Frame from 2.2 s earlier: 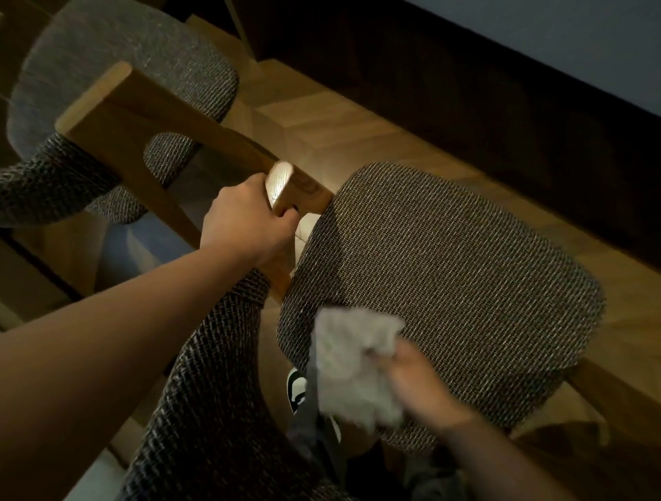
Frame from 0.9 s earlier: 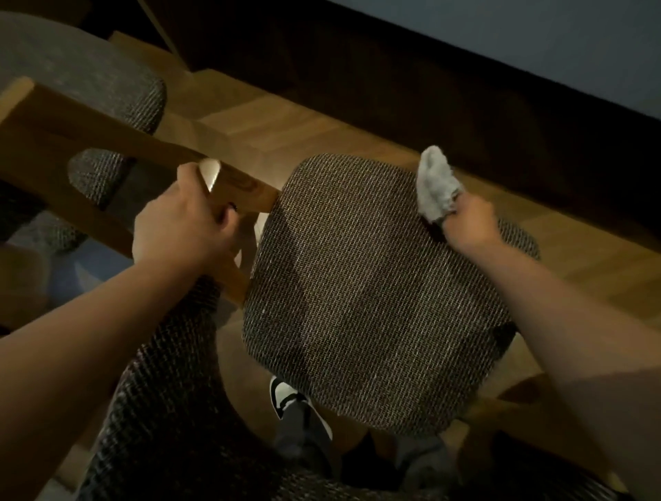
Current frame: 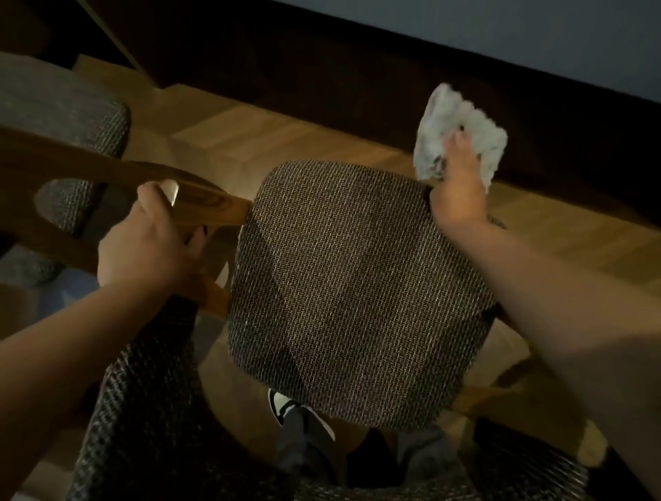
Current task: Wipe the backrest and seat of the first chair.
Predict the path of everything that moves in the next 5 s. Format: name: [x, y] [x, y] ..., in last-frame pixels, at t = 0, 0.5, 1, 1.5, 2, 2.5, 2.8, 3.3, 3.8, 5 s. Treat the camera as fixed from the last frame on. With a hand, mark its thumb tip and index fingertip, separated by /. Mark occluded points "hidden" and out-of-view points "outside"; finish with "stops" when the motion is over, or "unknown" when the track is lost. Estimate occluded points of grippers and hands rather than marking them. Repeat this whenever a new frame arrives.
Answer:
light grey cleaning cloth: [460, 134] [358, 364] [449, 189] [426, 296] [431, 294] [478, 293] [420, 388] [493, 376] [620, 318] [576, 405]
left hand: [203, 225]/[156, 194] [204, 223]/[161, 196] [204, 224]/[161, 201] [204, 225]/[163, 201] [271, 279]/[255, 202] [351, 377]/[360, 313] [350, 373]/[356, 313] [376, 417]/[360, 349] [563, 375]/[530, 349] [630, 337]/[622, 356]
right hand: [449, 183]/[450, 138] [344, 393]/[339, 353] [461, 222]/[466, 179] [409, 340]/[408, 300] [451, 302]/[449, 298] [444, 325]/[451, 284] [403, 414]/[397, 394] [491, 364]/[503, 364] [630, 330]/[616, 338] [575, 415]/[561, 391]

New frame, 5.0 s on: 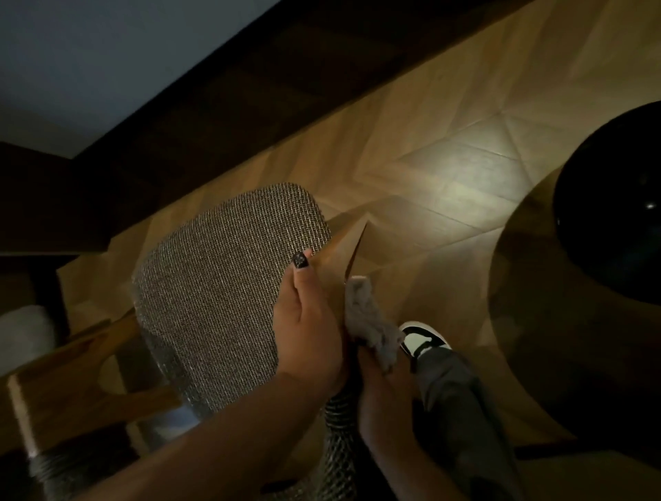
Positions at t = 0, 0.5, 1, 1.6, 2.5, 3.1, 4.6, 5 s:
light grey cleaning cloth: [369, 320] [375, 341] [356, 234] [289, 296] outside outside [89, 408] [177, 394]
left hand: [300, 259]/[332, 268] [298, 259]/[331, 269] [301, 266]/[327, 251] [255, 283]/[307, 267] outside outside/[9, 385] [71, 423]/[106, 391] [176, 386]/[185, 382]
right hand: [356, 336]/[357, 315] [362, 365]/[360, 345] [338, 240]/[344, 242] [278, 339]/[275, 268] outside [8, 417]/[33, 407] [23, 410]/[32, 430] [19, 408]/[32, 423]

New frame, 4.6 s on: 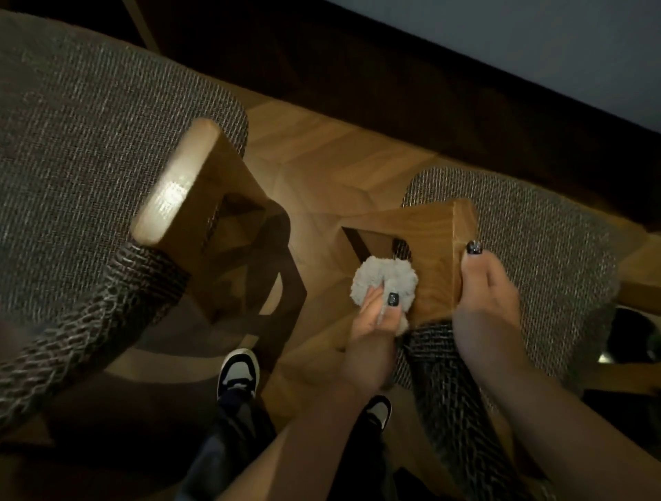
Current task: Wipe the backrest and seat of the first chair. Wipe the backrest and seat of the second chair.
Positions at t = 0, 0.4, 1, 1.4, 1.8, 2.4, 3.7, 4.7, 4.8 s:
light grey cleaning cloth: [384, 286] [354, 321] [391, 349] outside outside hidden outside outside outside
left hand: [405, 296]/[395, 278] [368, 312]/[378, 314] [386, 351]/[400, 333] outside unknown
right hand: [470, 252]/[451, 281] [470, 245]/[448, 273] [479, 274]/[438, 288] outside unknown

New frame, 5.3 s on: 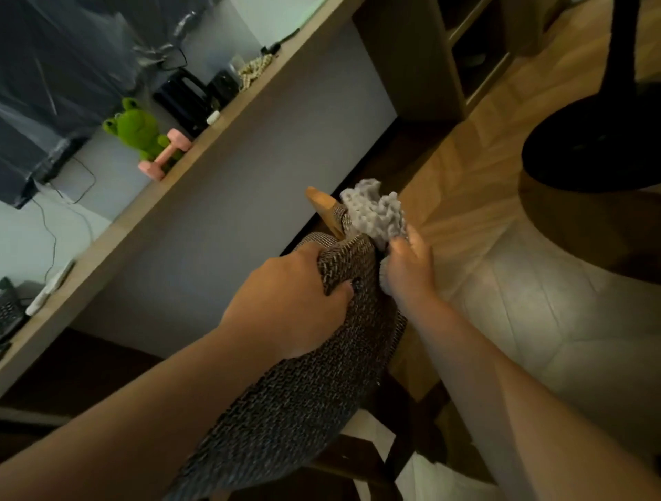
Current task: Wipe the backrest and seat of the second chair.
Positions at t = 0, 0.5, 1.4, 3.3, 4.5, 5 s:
light grey cleaning cloth: [374, 214] [377, 219] [401, 270] [378, 394] [387, 361] [344, 455]
left hand: [356, 274]/[335, 254] [353, 273]/[333, 251] [337, 229]/[324, 276] [231, 330]/[208, 396] [216, 338]/[208, 407] [180, 335]/[216, 354]
right hand: [392, 235]/[375, 218] [391, 228]/[377, 200] [394, 294]/[383, 263] [366, 389]/[380, 362] [372, 388]/[371, 355] [345, 447]/[361, 398]

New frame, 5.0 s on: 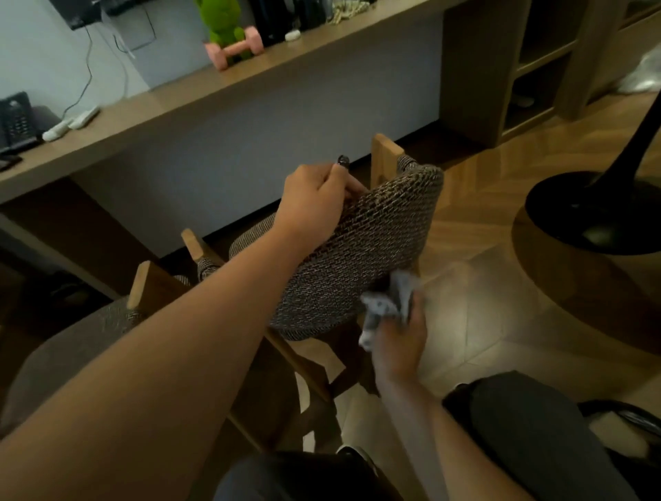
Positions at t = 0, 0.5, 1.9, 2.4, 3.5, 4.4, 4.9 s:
light grey cleaning cloth: [386, 304] [357, 360] [348, 356] [300, 374] [332, 334] [284, 299] [270, 293]
left hand: [337, 168]/[363, 189] [282, 222]/[273, 258] [291, 322]/[273, 255] [310, 386]/[292, 351] [353, 358]/[362, 337] [347, 309]/[318, 283] [273, 266]/[222, 287]
right hand: [392, 297]/[411, 273] [355, 362]/[370, 324] [384, 363]/[328, 325] [294, 251]/[286, 215] [317, 198]/[345, 213] [323, 194]/[346, 211] [311, 211]/[353, 221]

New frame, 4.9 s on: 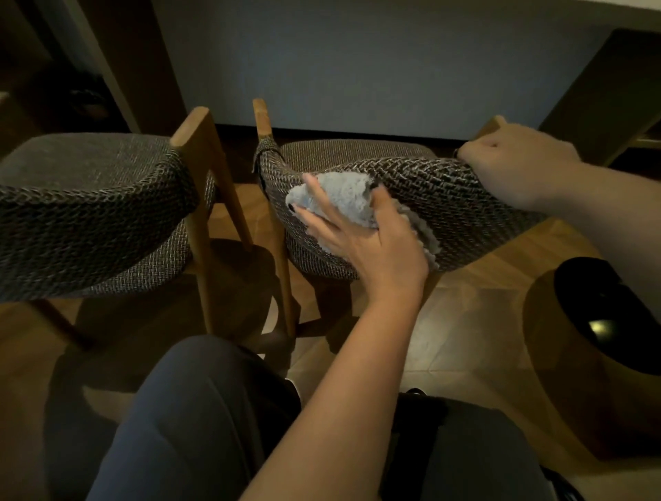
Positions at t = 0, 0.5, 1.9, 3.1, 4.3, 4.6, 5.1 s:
light grey cleaning cloth: [356, 210] [398, 295] [286, 225] [327, 265] [339, 221] [349, 325] [381, 208]
left hand: [381, 182]/[307, 174] [390, 287]/[374, 288] [321, 251]/[275, 214] [337, 286]/[305, 242] [381, 256]/[351, 212] [352, 349]/[322, 298] [403, 243]/[431, 215]
right hand: [458, 145]/[482, 185] [460, 141]/[482, 182] [456, 142]/[470, 190] [452, 138]/[484, 185] [464, 134]/[498, 176] [463, 136]/[490, 179] [465, 133]/[496, 178]

